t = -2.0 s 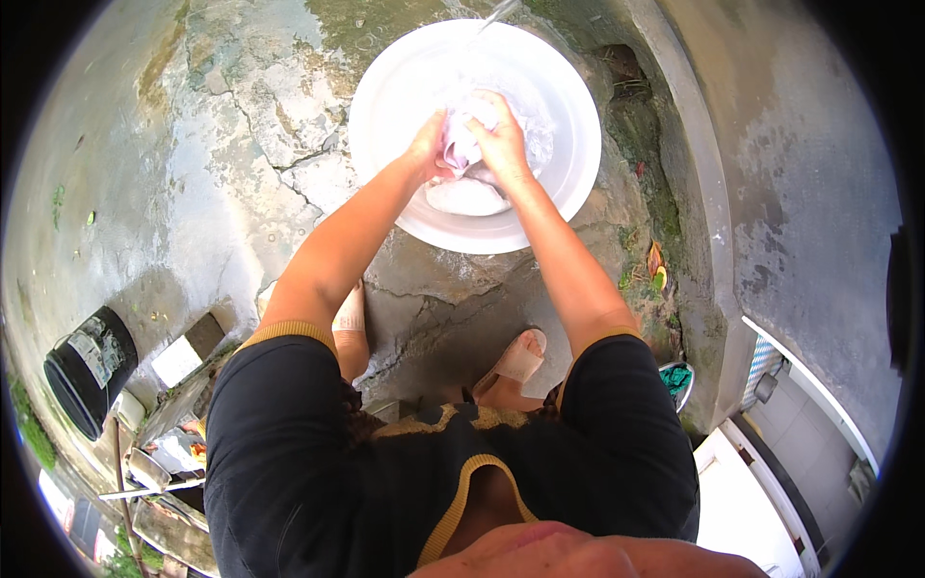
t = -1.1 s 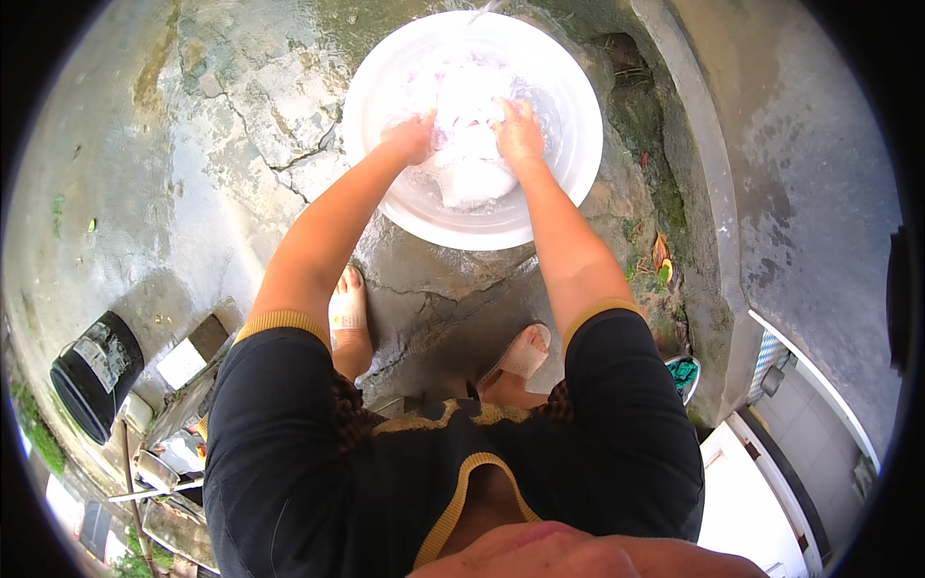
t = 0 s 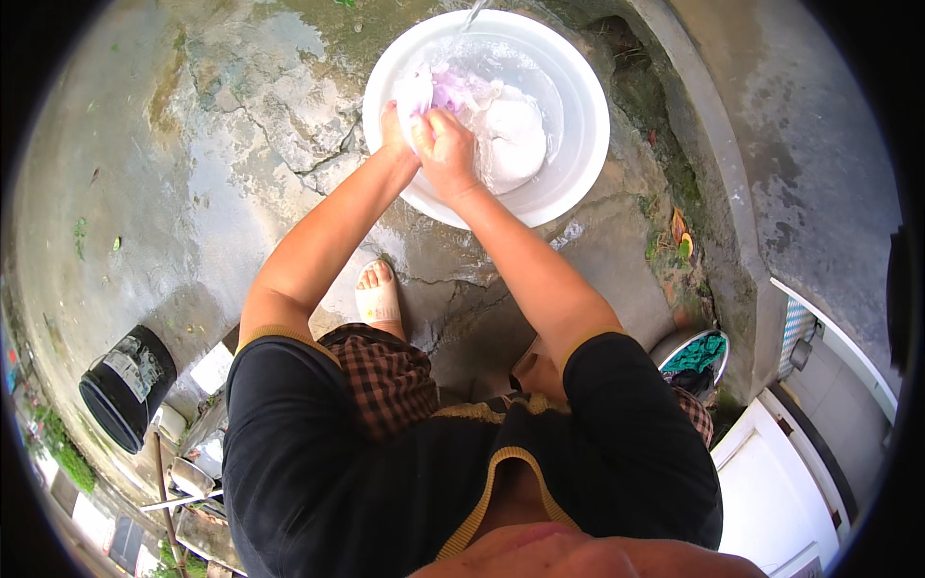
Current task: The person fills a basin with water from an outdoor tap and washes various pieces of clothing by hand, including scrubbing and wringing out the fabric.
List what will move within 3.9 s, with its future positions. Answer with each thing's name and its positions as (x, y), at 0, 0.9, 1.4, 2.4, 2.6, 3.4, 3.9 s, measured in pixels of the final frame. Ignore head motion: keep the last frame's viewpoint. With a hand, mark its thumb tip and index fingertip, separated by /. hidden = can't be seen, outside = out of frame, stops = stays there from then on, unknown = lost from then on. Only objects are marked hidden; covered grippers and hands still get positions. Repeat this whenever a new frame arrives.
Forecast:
lilac garment: (431, 94) (443, 102) (441, 118) (447, 137) (442, 141) (468, 142) (466, 164)
left hand: (417, 93)/(434, 86) (428, 101)/(455, 104) (419, 107)/(431, 105) (445, 100)/(465, 120) (440, 109)/(455, 115) (436, 149)/(458, 125) (439, 129)/(437, 119)
right hand: (424, 112)/(432, 122) (402, 146)/(418, 143) (431, 125)/(435, 121) (418, 157)/(426, 155) (442, 105)/(446, 120) (493, 146)/(486, 127) (469, 152)/(474, 129)

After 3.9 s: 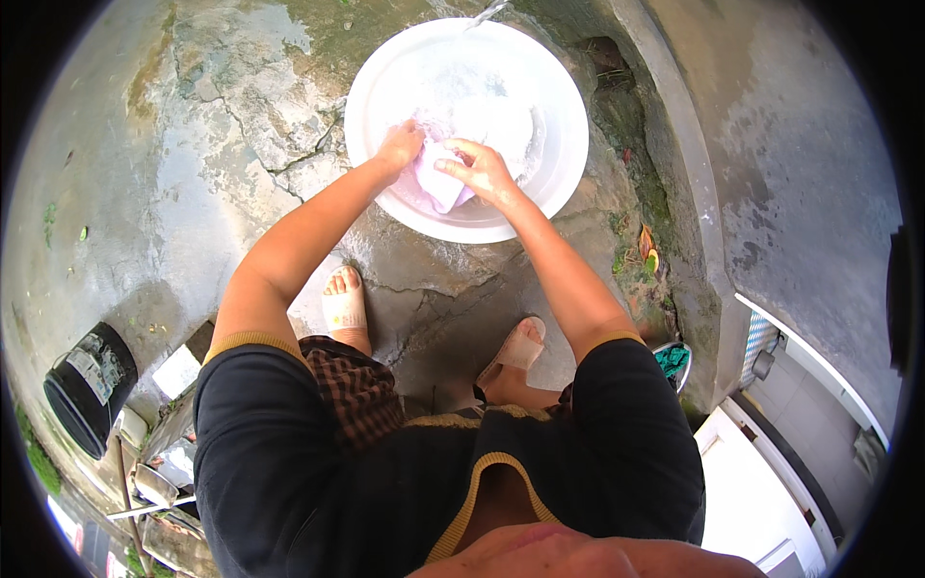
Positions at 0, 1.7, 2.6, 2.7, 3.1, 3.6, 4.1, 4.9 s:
white plastic basin: (467, 130) (469, 132) (501, 202) (504, 209) (533, 274) (526, 318) (535, 326) (535, 326)
white garment: (496, 124) (496, 124) (496, 124) (496, 124) (496, 124) (496, 124) (496, 124) (570, 331)
lilac garment: (441, 173) (417, 171) (417, 171) (417, 171) (440, 225) (470, 296) (499, 365) (530, 394)
left hand: (417, 136)/(416, 126) (371, 133)/(345, 99) (394, 182)/(402, 149) (398, 188)/(406, 156) (446, 266)/(451, 234) (448, 325)/(441, 300) (488, 356)/(478, 350) (543, 281)/(540, 293)
right hand: (447, 161)/(453, 139) (687, 21)/(711, 11) (557, 264)/(570, 248) (558, 270)/(571, 254) (577, 314)/(586, 302) (593, 337)/(602, 329) (496, 356)/(494, 335) (552, 325)/(565, 316)

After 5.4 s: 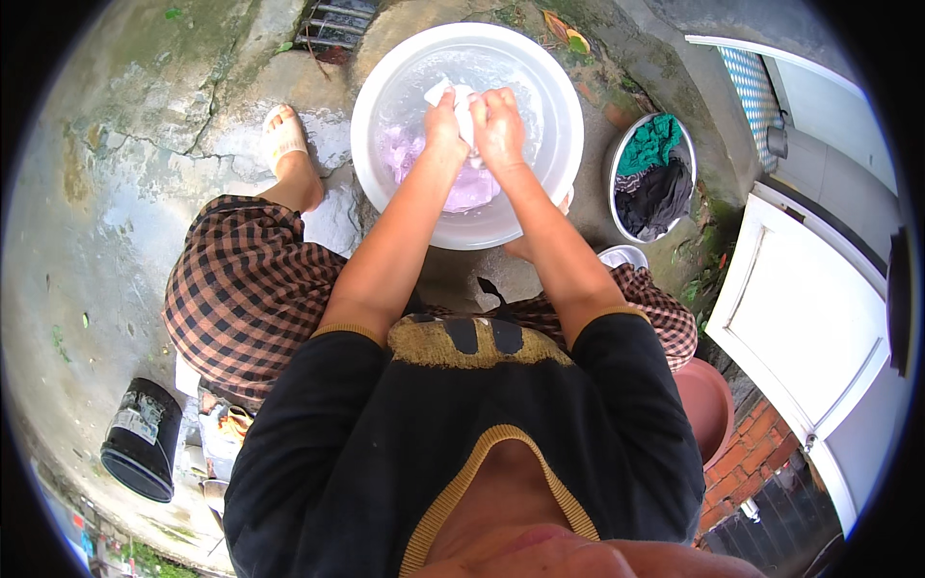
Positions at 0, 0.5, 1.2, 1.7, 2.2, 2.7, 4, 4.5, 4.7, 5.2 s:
white garment: (458, 107) (480, 104) (463, 95) (460, 93) (469, 95) (464, 98) (460, 107) (486, 114) (469, 130) (483, 100)
left hand: (450, 88)/(466, 90) (452, 80)/(436, 70) (449, 87)/(463, 88) (455, 85)/(455, 80) (460, 105)/(454, 102) (464, 97)/(473, 93) (450, 103)/(452, 111) (469, 103)/(477, 95) (459, 96)/(471, 96) (459, 90)/(458, 90)
right hand: (474, 103)/(478, 109) (514, 96)/(520, 101) (443, 124)/(454, 123) (476, 101)/(478, 111) (489, 113)/(500, 94) (455, 118)/(464, 118) (482, 123)/(486, 109) (486, 92)/(492, 98) (478, 104)/(482, 110) (520, 95)/(516, 98)

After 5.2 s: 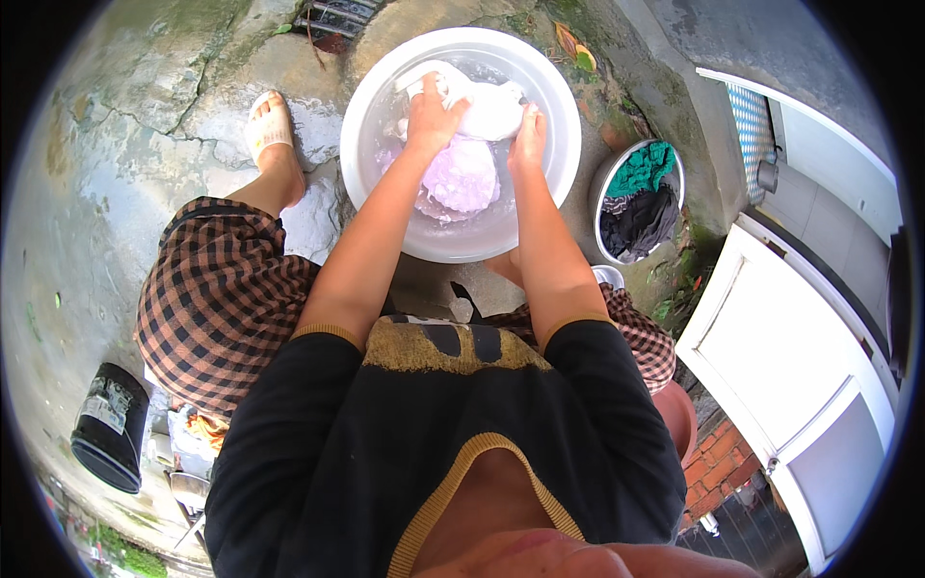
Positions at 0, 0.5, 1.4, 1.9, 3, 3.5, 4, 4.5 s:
white garment: (476, 104) (464, 108) (448, 121) (460, 110) (446, 98) (431, 113) (463, 128) (470, 129)
left hand: (454, 94)/(453, 93) (450, 106)/(445, 102) (435, 96)/(454, 103) (450, 137)/(441, 119) (428, 130)/(419, 101) (417, 112)/(420, 109) (488, 135)/(504, 132) (450, 119)/(471, 137)
right hand: (516, 104)/(512, 106) (480, 107)/(498, 98) (451, 107)/(452, 116) (473, 126)/(487, 110) (471, 123)/(483, 108) (458, 141)/(462, 125) (531, 139)/(523, 116) (537, 166)/(552, 150)

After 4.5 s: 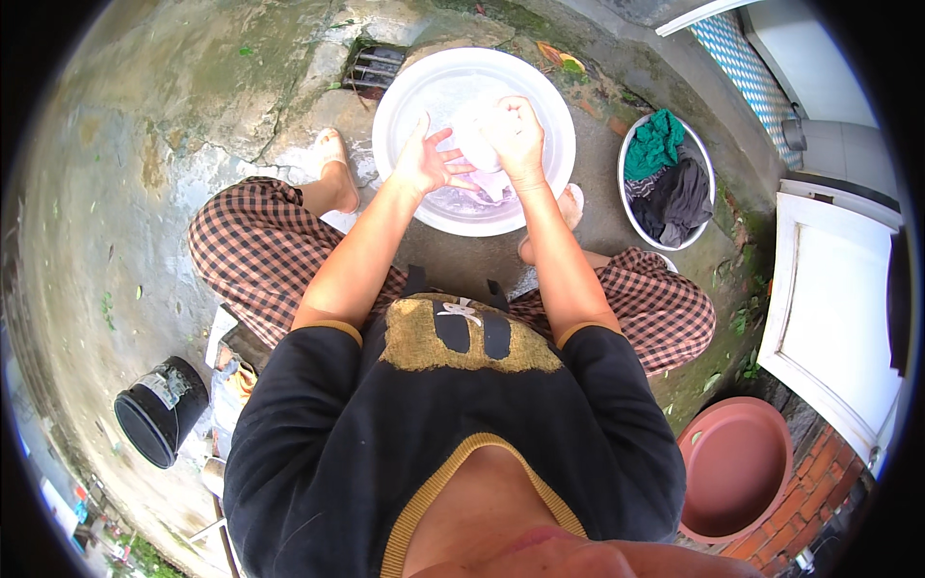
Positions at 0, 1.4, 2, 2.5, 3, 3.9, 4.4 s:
white garment: (477, 137) (484, 191) (637, 178) (645, 292) stops
lilac garment: (487, 184) (487, 184) (487, 184) hidden hidden (463, 139) (459, 157)
left hand: (431, 112)/(462, 130) (505, 233)/(513, 227) (483, 178)/(507, 169) (439, 190)/(449, 180) (447, 182)/(449, 171) (432, 130)/(450, 149) (438, 132)/(454, 131)
right hand: (492, 118)/(503, 104) (453, 170)/(449, 171) (653, 154)/(654, 146) (681, 283)/(690, 280) (599, 114)/(598, 106) (446, 147)/(452, 135) (455, 129)/(465, 128)

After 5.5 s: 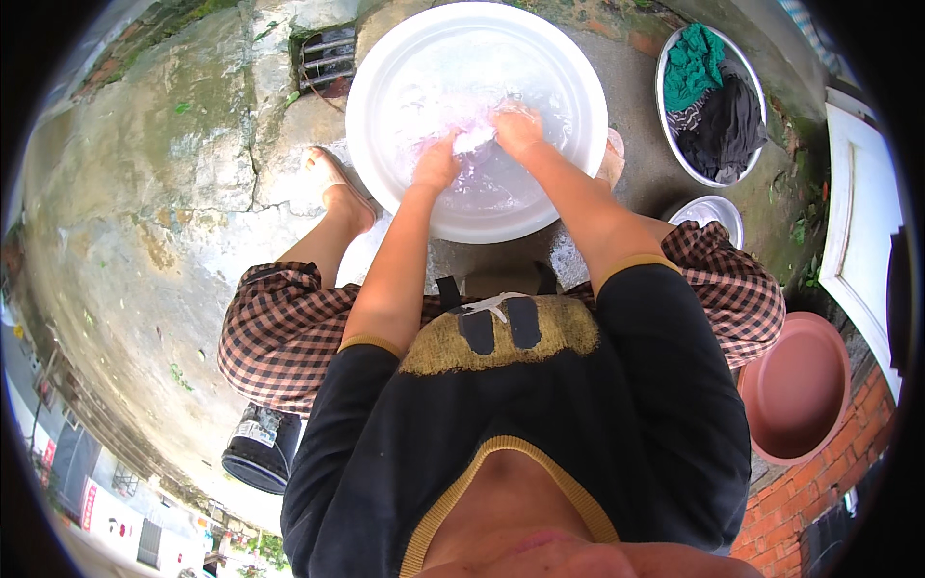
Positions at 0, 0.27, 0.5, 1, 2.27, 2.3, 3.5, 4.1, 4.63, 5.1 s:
lilac garment: (471, 144) (464, 123) (473, 135) (457, 145) (474, 146) (474, 142) (458, 140) (447, 147) (441, 117) (454, 113)
left hand: (447, 160)/(452, 128) (440, 128)/(437, 120) (442, 125)/(438, 121) (416, 119)/(432, 116) (451, 130)/(436, 112) (442, 122)/(430, 113) (444, 142)/(417, 124) (419, 113)/(436, 107) (403, 84)/(420, 79) (436, 70)/(429, 69)
right hand: (494, 131)/(491, 122) (475, 105)/(477, 102) (480, 96)/(487, 97) (415, 165)/(410, 155) (484, 111)/(491, 91) (478, 112)/(483, 92) (474, 130)/(480, 124) (433, 130)/(435, 113) (441, 142)/(455, 84) (463, 136)/(469, 92)

